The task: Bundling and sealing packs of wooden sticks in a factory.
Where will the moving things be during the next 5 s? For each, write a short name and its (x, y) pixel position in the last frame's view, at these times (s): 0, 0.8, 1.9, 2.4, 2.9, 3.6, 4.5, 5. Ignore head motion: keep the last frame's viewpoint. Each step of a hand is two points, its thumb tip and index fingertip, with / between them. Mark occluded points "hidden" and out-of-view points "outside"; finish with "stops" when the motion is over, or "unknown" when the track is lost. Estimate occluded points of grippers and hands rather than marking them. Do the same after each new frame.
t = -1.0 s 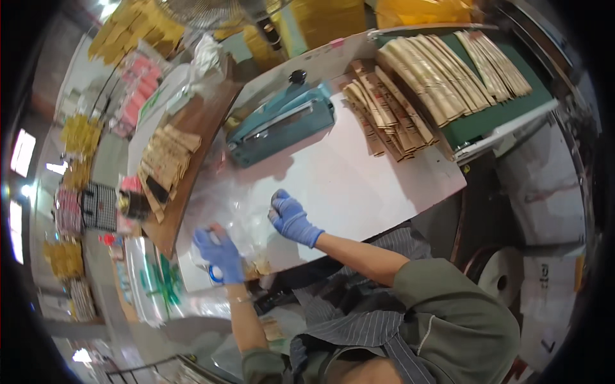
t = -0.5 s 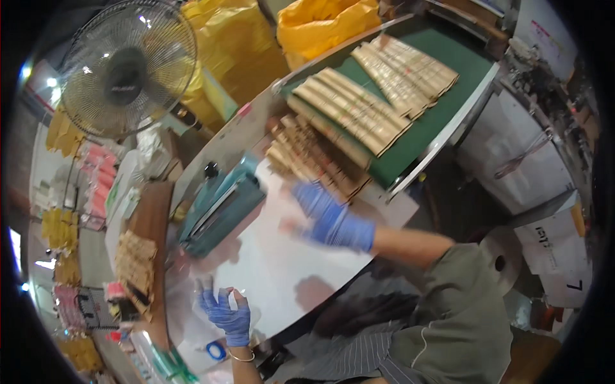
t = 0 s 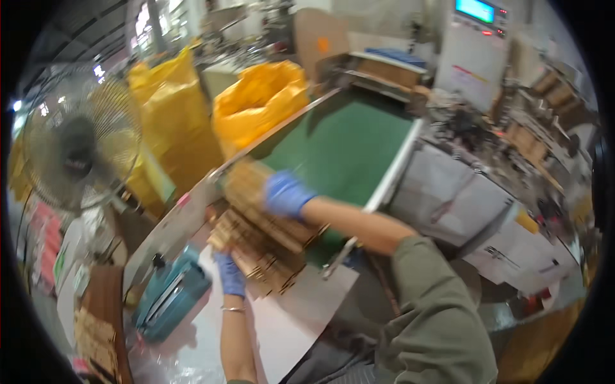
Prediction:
bundle of paper-wrapped wooden sticks: (261, 240) (298, 363) outside outside (197, 377) (235, 348) (222, 343) (217, 358)
clear plastic bag: (178, 370) (178, 370) (178, 370) outside outside (210, 339) (216, 337) (208, 357)
teal heat sealer lever: (161, 285) (161, 285) (161, 285) (161, 285) (161, 285) (161, 285) (159, 304) (142, 328)
left hand: (230, 240)/(232, 235) (284, 359)/(271, 345) outside/(249, 377) outside outside (233, 351)/(203, 329) outside outside
right hand: (279, 198)/(287, 195) (296, 360)/(286, 346) (246, 383)/(242, 383) outside (242, 382)/(229, 380) (158, 305)/(162, 302) (179, 259)/(176, 258) outside/(190, 383)

